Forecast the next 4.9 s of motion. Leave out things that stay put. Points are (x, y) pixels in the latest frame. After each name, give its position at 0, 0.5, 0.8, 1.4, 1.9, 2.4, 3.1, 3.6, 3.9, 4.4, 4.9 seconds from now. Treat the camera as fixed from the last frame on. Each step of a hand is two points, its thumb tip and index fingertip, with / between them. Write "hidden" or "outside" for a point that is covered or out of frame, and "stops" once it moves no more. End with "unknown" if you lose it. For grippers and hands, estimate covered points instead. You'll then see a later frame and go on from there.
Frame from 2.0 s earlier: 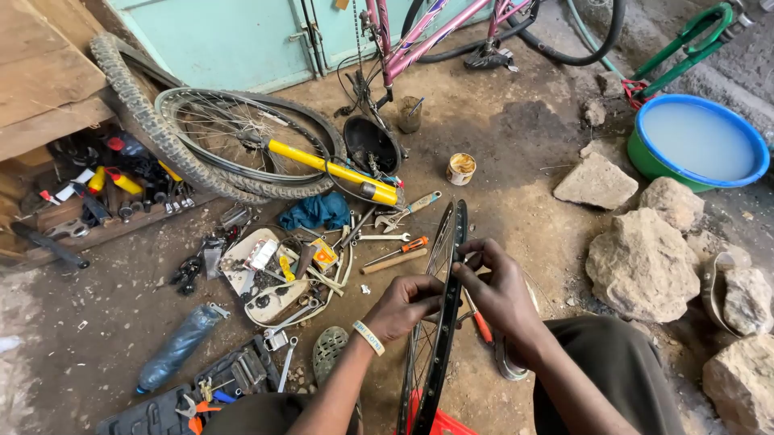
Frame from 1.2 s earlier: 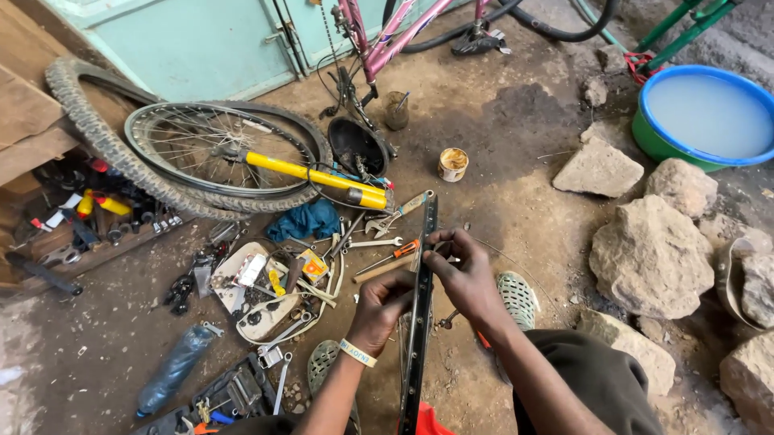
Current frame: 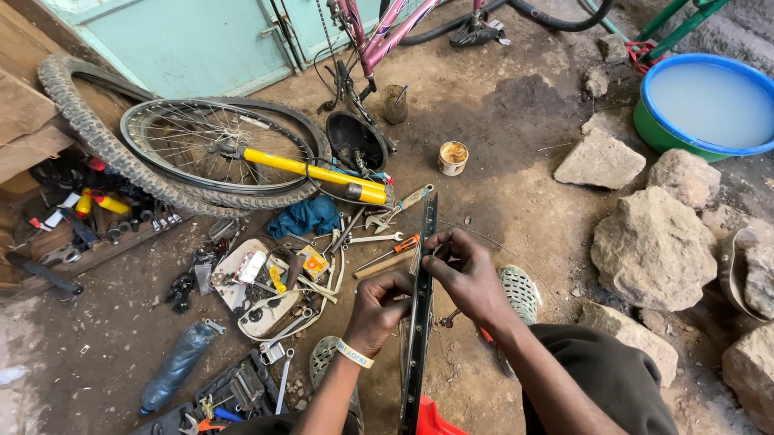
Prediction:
black spoked bicycle wheel without tire: (418, 312) (421, 313) (418, 313) (416, 318) (417, 333) (418, 349) (407, 356) stops
left hand: (418, 301)/(418, 301) (425, 299)/(432, 299) (427, 306)/(421, 297) (426, 306)/(423, 299) (431, 319)/(427, 310) (444, 316)/(454, 313) (442, 333)/(431, 329) (440, 331)/(437, 330) (439, 333)/(446, 323) (435, 334)/(439, 326) (440, 335)/(438, 324)
right hand: (424, 261)/(424, 251) (428, 260)/(427, 251) (424, 265)/(423, 249) (422, 267)/(421, 253) (428, 319)/(439, 304) (432, 325)/(448, 327) (440, 343)/(438, 323) (443, 336)/(442, 319) (440, 326)/(439, 316) (443, 320)/(437, 315) (446, 331)/(438, 324)

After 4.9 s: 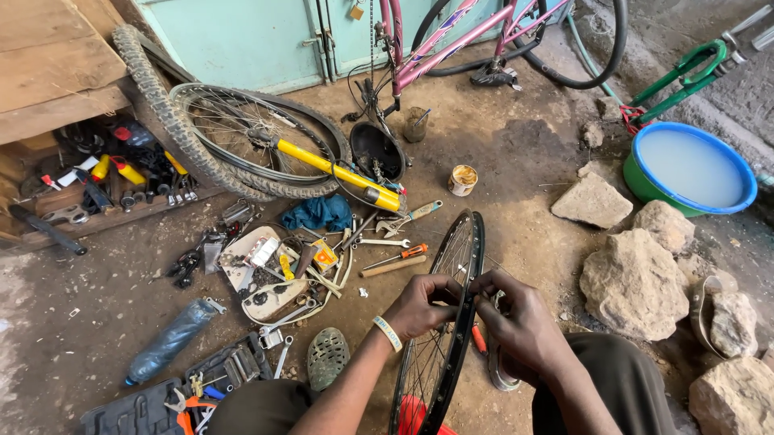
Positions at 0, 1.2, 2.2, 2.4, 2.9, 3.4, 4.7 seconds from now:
left hand: (469, 311)/(467, 302) (470, 311)/(466, 311) (471, 312)/(479, 307) (469, 313)/(471, 309) (469, 318)/(472, 316) (479, 319)/(480, 315) (471, 303)/(472, 296)
right hand: (480, 303)/(472, 297) (479, 308)/(482, 292) (481, 299)/(476, 298) (482, 300)/(475, 299) (490, 309)/(482, 305) (486, 326)/(487, 320) (495, 283)/(491, 275)

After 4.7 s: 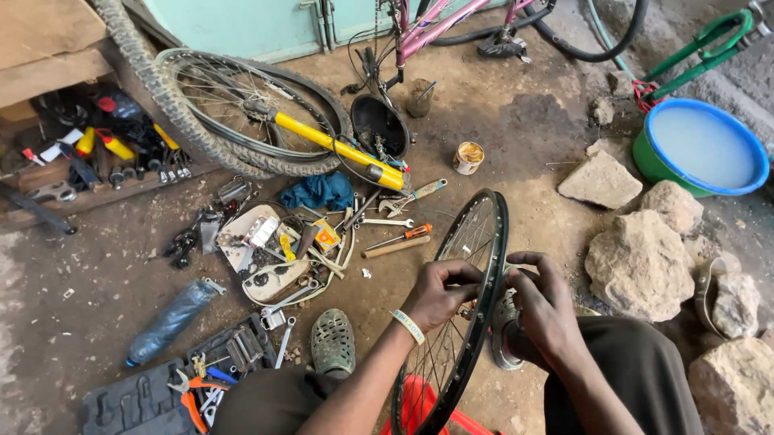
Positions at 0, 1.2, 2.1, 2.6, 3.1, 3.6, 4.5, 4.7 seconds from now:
black spoked bicycle wheel without tire: (455, 314) (480, 285) (478, 284) (475, 282) (475, 281) (479, 289) (463, 296) (462, 300)
left hand: (485, 290)/(486, 283) (488, 268)/(495, 274) (477, 275)/(485, 273) (469, 274)/(482, 274) (470, 281)/(475, 272) (480, 285)/(479, 280) (486, 285)/(487, 277) (485, 282)/(492, 277)
right hand: (513, 270)/(508, 262) (497, 241)/(493, 242) (492, 240)/(499, 245) (491, 240)/(495, 246) (490, 239)/(494, 244) (495, 289)/(493, 274) (489, 281)/(496, 280) (494, 280)/(497, 275)

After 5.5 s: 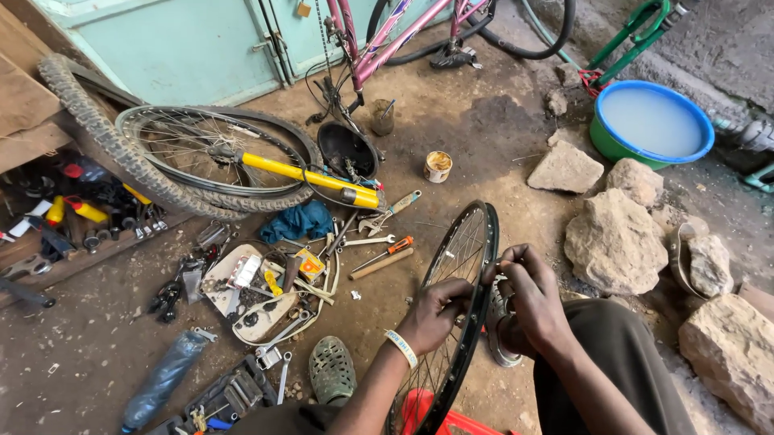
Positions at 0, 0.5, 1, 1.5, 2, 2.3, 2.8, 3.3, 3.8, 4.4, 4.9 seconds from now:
black spoked bicycle wheel without tire: (447, 320) (449, 317) (448, 321) (445, 322) (450, 320) (455, 313) (468, 302) (472, 295) (461, 293) stops
small round metal spoke wrench: (499, 285) hidden hidden hidden hidden (512, 267) (517, 264) (509, 257) (490, 302) (494, 295) (491, 290)
left hand: (465, 299)/(480, 305) (458, 283)/(468, 285) (465, 287)/(476, 284) (462, 285)/(476, 280) (474, 290)/(475, 281) (462, 276)/(471, 281) (467, 270)/(476, 272) (449, 257)/(460, 264) (434, 249)/(441, 260) (434, 249)/(442, 258) (430, 246)/(435, 258)
right hand: (505, 262)/(498, 264) (488, 269)/(488, 275) (475, 284)/(473, 276) (471, 284)/(471, 278) (475, 287)/(471, 279) (513, 232)/(496, 233) (515, 226)/(516, 223) (508, 226)/(508, 219) (467, 247)/(469, 273) (475, 236)/(477, 268) (473, 230)/(471, 260)

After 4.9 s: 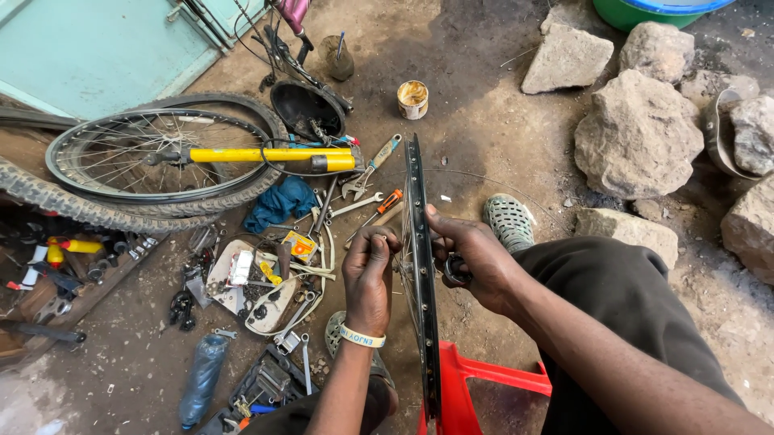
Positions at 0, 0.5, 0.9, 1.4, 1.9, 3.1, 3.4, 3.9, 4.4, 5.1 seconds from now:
black spoked bicycle wheel without tire: (421, 278) (418, 279) (418, 279) (421, 280) (421, 280) (401, 286) (397, 291) (388, 298) (418, 284) (440, 275)
small round metal spoke wrench: (456, 269) (455, 264) (456, 264) (458, 260) (458, 257) (446, 273) (438, 282) hidden hidden hidden
left hand: (376, 233)/(388, 242) (389, 236)/(391, 238) (376, 232)/(395, 239) (414, 251)/(406, 247) (393, 237)/(403, 244) (401, 238)/(402, 223) (403, 244)/(405, 240) (395, 244)/(394, 242) (400, 255)/(398, 243) (463, 315)/(461, 305)
right hand: (422, 202)/(428, 237) (420, 207)/(428, 234) (422, 207)/(431, 234) (428, 201)/(438, 229) (427, 197)/(437, 226) (403, 242)/(411, 254) (399, 256)/(406, 265) (394, 255)/(403, 269) (425, 208)/(436, 235) (475, 180)/(460, 204)

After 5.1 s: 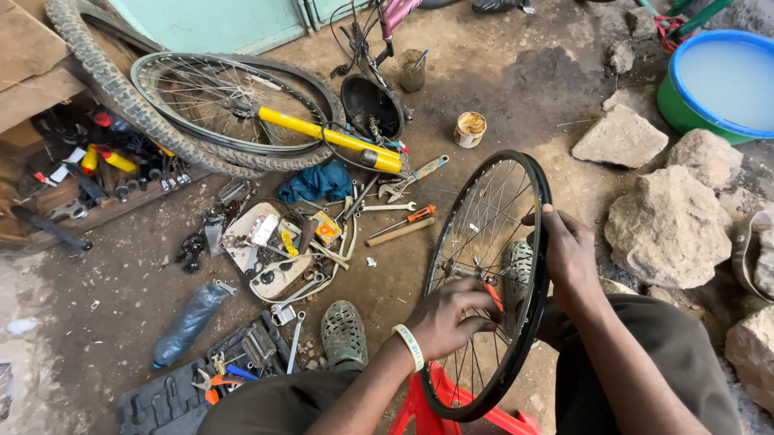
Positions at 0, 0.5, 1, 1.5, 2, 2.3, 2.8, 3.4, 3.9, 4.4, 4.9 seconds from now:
black spoked bicycle wheel without tire: (484, 283) (482, 284) (478, 283) (473, 278) (473, 278) (473, 278) (429, 277) (389, 263) (384, 223) (374, 135) (351, 146)
left hand: (495, 325)/(494, 317) (509, 345)/(507, 336) (499, 289)/(501, 288) (501, 288)/(481, 288) (492, 280)/(495, 280) (494, 277)/(472, 279) (410, 218)/(414, 227) (351, 200)/(359, 209) (379, 140)/(398, 119) (375, 118)/(375, 123) (348, 112)/(354, 114)
right hand: (547, 206)/(522, 224) (540, 202)/(515, 223) (531, 203)/(503, 226) (521, 205)/(494, 228) (522, 205)/(494, 229) (522, 204)/(491, 229) (429, 260)/(432, 236) (379, 293)/(374, 269) (402, 107)/(416, 138) (385, 115)/(402, 103) (401, 116)/(411, 116)

